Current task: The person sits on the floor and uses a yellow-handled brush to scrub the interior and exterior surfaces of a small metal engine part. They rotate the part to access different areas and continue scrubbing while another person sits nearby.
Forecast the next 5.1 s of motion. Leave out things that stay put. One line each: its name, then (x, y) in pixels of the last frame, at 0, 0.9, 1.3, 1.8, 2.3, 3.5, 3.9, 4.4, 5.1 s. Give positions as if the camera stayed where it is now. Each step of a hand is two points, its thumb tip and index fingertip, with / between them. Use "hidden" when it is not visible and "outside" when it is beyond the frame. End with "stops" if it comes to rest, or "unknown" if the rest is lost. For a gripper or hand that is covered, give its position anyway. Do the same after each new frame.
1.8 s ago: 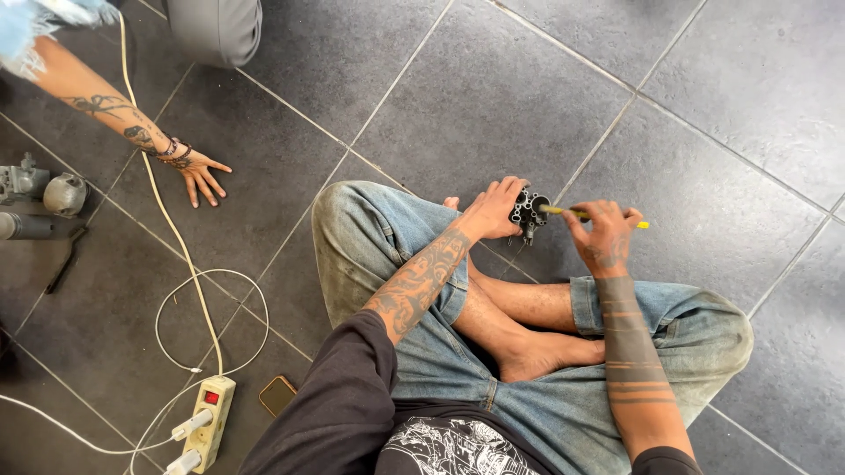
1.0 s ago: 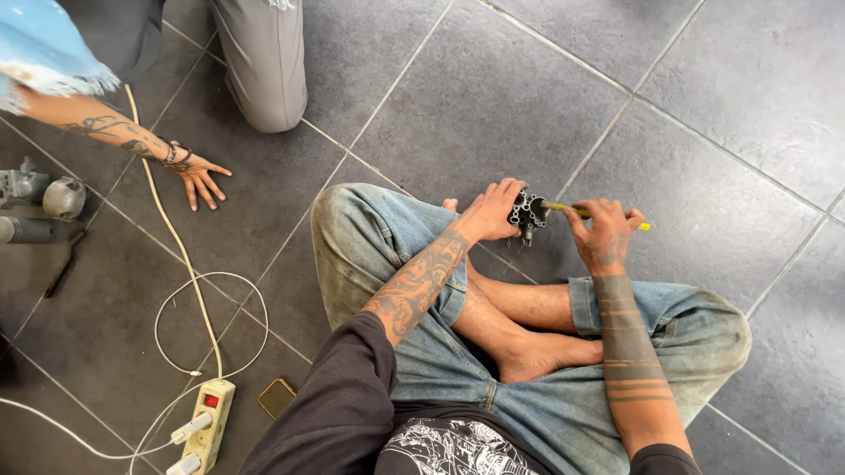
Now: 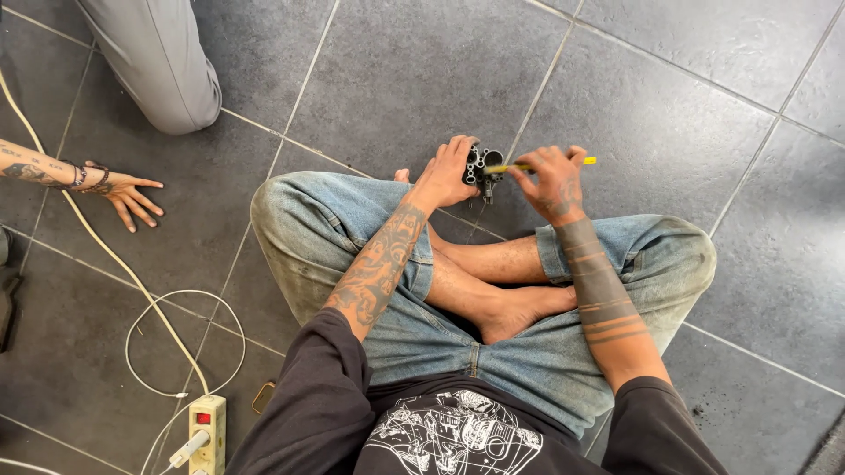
yellow-handled brush: (537, 166) (547, 162) (540, 165) (555, 160) (562, 156) (550, 161) (558, 156) (549, 163) (547, 163)
small black metal engine part: (483, 169) (484, 169) (482, 167) (487, 162) (491, 159) stops
left hand: (479, 194)/(478, 141) (476, 192)/(474, 140) (465, 184)/(479, 133) (463, 176)/(482, 132) (471, 170)/(483, 132) (473, 163)/(484, 133) stops
right hand: (508, 166)/(519, 165) (515, 161)/(526, 160) (517, 162)/(526, 158) (526, 160)/(536, 164) (531, 152)/(539, 151) (524, 156)/(533, 156) (531, 151)/(540, 151) (520, 161)/(531, 159) (520, 161)/(531, 154)

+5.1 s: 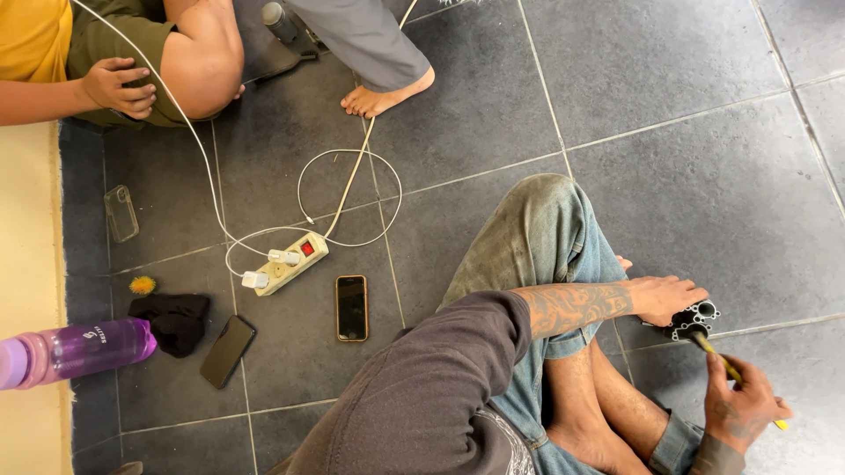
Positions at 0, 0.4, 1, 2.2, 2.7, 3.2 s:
yellow-handled brush: (737, 377) (753, 387) (753, 382) (750, 383) (758, 386) (761, 387)
left hand: (668, 309)/(699, 302) (668, 311)/(699, 303) (665, 313)/(697, 301) (660, 311)/(699, 297) (670, 313)/(700, 299) (666, 333)/(709, 294)
right hand: (716, 352)/(728, 356) (726, 355)/(737, 363) (726, 353)/(756, 355) (720, 356)/(761, 358) (726, 359)/(756, 356) (727, 357)/(756, 365)

